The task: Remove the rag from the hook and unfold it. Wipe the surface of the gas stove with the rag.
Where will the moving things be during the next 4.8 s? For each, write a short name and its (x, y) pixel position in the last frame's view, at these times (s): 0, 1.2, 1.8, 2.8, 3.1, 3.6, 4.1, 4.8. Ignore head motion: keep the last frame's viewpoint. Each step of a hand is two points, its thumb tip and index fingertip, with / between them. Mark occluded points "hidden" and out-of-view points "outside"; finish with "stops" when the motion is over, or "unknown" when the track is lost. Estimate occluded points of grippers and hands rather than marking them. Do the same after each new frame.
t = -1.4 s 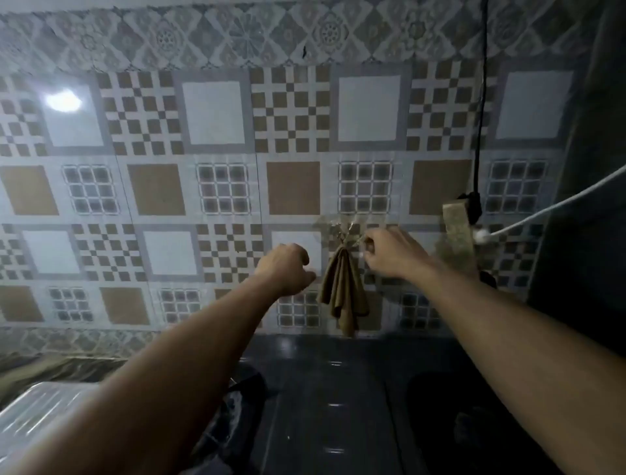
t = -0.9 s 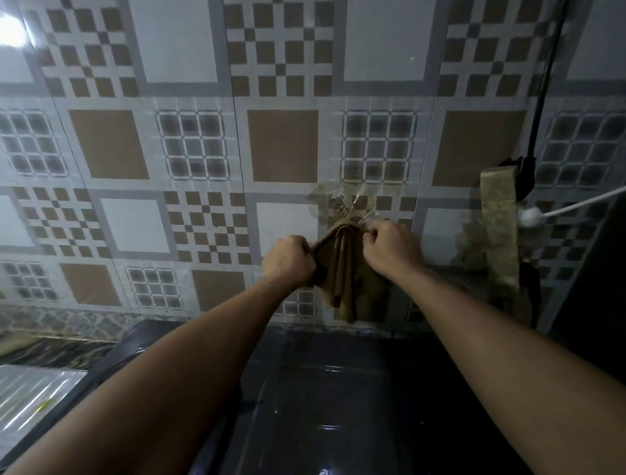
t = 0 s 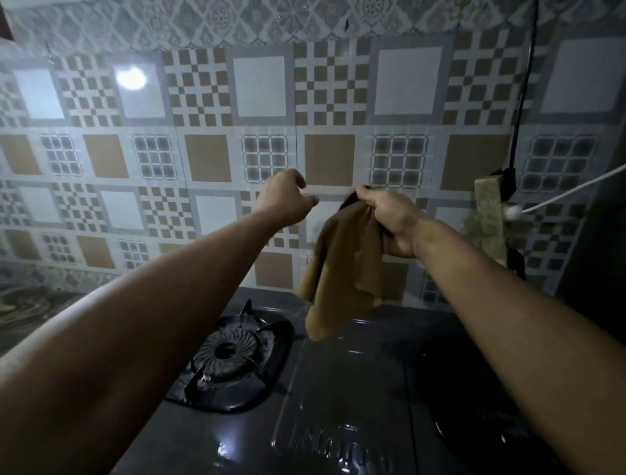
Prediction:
brown cloth rag: (344, 266) (338, 265) (331, 255) (324, 266) (322, 261) (326, 289) (339, 293) (323, 320)
left hand: (317, 193)/(304, 184) (304, 233)/(313, 242) (285, 223)/(269, 197) (275, 234)/(275, 225) (276, 222)/(272, 222) (320, 232)/(325, 245) (349, 261)/(354, 261) (226, 319)/(204, 305)
right hand: (354, 186)/(344, 211) (366, 202)/(361, 211) (395, 195)/(389, 207) (380, 220)/(374, 206) (388, 213)/(380, 217) (344, 221)/(331, 244) (374, 247)/(334, 269) (306, 318)/(326, 298)

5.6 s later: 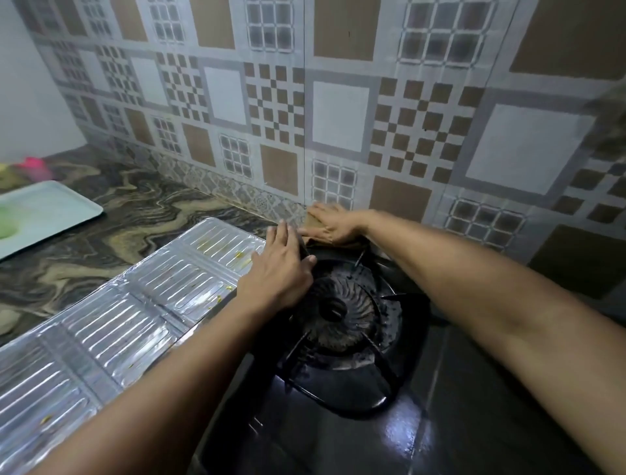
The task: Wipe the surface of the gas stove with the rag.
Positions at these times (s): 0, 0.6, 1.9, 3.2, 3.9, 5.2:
brown cloth rag: (315, 228) (349, 235) outside (181, 330) (209, 314) (296, 227)
left hand: (310, 257)/(292, 231) (311, 253)/(275, 231) (367, 287)/(357, 275) (93, 319)/(132, 323) (185, 368)/(173, 347) (263, 246)/(252, 244)
right hand: (300, 233)/(310, 208) (335, 240)/(335, 209) outside/(395, 412) (148, 329)/(179, 333) (213, 321)/(207, 307) (305, 238)/(295, 233)

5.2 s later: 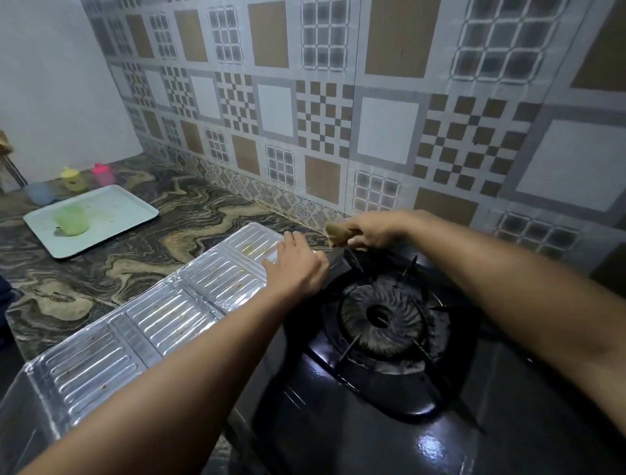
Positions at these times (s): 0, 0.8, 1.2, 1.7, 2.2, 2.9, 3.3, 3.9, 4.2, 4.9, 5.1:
brown cloth rag: (342, 234) (467, 274) (467, 280) (505, 363) outside (235, 339) (274, 281) (350, 232) (400, 236) (615, 328) outside
left hand: (315, 252)/(302, 249) (355, 249)/(319, 233) (419, 267)/(405, 241) (456, 283)/(427, 251) (347, 286)/(327, 261) (196, 311)/(218, 335) (238, 278)/(252, 298) (357, 259)/(349, 249) (397, 273)/(365, 242) (572, 329)/(523, 277) (622, 340)/(568, 288)
right hand: (351, 245)/(341, 240) (490, 292)/(468, 292) (484, 303)/(468, 264) (509, 392)/(480, 348) outside/(414, 458) (218, 357)/(234, 321) (287, 278)/(282, 294) (348, 235)/(358, 234) (408, 245)/(421, 255) (609, 336)/(607, 298) outside

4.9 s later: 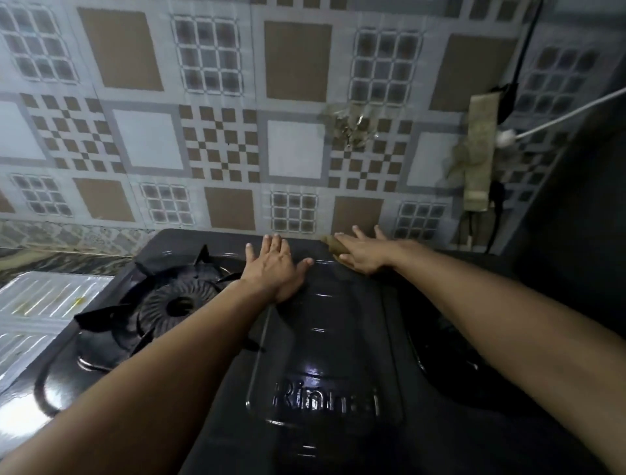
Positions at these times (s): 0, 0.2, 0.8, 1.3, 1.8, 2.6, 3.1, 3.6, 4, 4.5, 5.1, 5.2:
brown cloth rag: (342, 250) (372, 256) (478, 261) (532, 285) (604, 373) outside outside outside (382, 397) (358, 263) (256, 393) (256, 379)
left hand: (309, 258)/(283, 236) (334, 254)/(310, 234) (449, 275)/(427, 246) (462, 292)/(445, 261) (483, 319)/(452, 273) (441, 342)/(431, 325) (437, 338)/(428, 319) (456, 348)/(433, 342) (334, 278)/(328, 278) (274, 268)/(263, 258) (254, 254)/(254, 266) (251, 254)/(252, 267)
right hand: (339, 256)/(337, 234) (368, 260)/(365, 237) (471, 268)/(477, 263) (531, 290)/(530, 303) (586, 375)/(581, 379) outside outside/(586, 458) outside (354, 424)/(396, 373) (329, 270)/(363, 252) (243, 441)/(239, 372) (246, 417)/(243, 354)

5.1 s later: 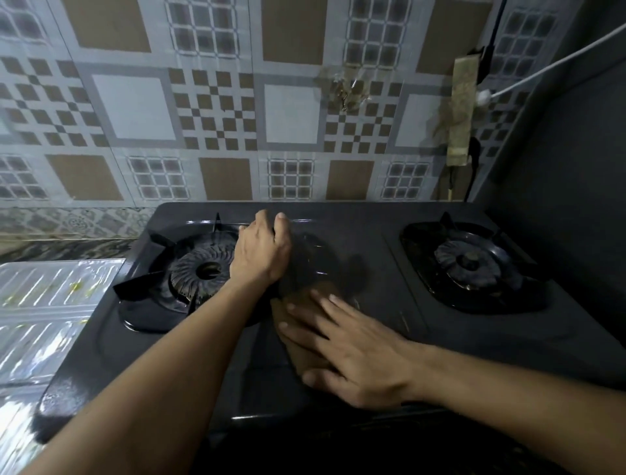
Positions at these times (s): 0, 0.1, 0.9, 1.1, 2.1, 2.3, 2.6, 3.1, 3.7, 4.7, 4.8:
brown cloth rag: (307, 328) (304, 317) (358, 237) (358, 254) (169, 379) (72, 378) (116, 394) (471, 364) (593, 347) outside outside
left hand: (279, 213)/(274, 227) (277, 213)/(274, 227) (275, 215)/(268, 220) (276, 215)/(268, 223) (130, 221)/(130, 221) (80, 232)/(89, 244) (143, 257)/(147, 262) (361, 322)/(344, 292) (403, 346)/(368, 300) outside outside
right hand: (306, 365)/(287, 315) (303, 347)/(286, 300) (342, 250)/(350, 228) (337, 272)/(345, 245) (113, 456)/(151, 365) (16, 449)/(46, 359) (117, 453)/(96, 380) (453, 409)/(444, 342) (598, 348)/(598, 328) (403, 464)/(388, 464) (368, 448)/(365, 446)

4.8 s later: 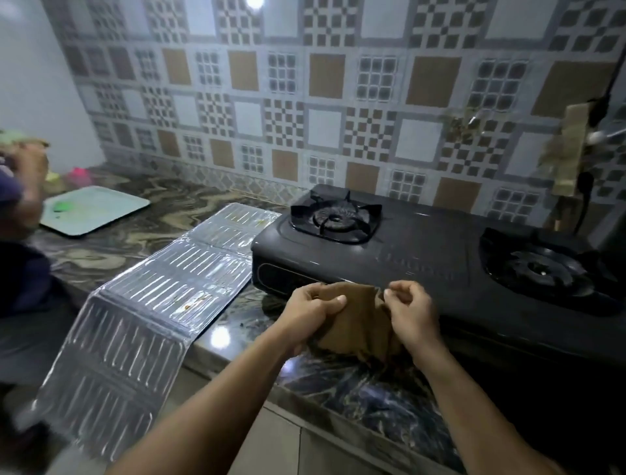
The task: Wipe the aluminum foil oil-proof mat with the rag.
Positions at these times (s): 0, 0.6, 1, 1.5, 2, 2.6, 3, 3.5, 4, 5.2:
brown cloth rag: (355, 320) (226, 305) (170, 278) (136, 348) (48, 350) (81, 354) (78, 314) (111, 297) (97, 305) outside
ribbed aluminum foil mat: (161, 296) (161, 296) (177, 291) (183, 288) (175, 294) (164, 292) (168, 290) (167, 294) (150, 298) (158, 299)
left hand: (346, 301)/(347, 299) (157, 332)/(158, 326) (63, 441)/(75, 444) (22, 461)/(42, 447) outside/(46, 410) outside/(42, 385) outside/(21, 387) outside/(15, 376) outside outside
right hand: (386, 290)/(385, 290) (226, 288)/(220, 297) (167, 290)/(167, 286) (122, 368)/(116, 348) (60, 338)/(53, 337) (55, 372)/(52, 362) (75, 289)/(72, 297) (88, 316)/(86, 295) (92, 311)/(78, 296) outside

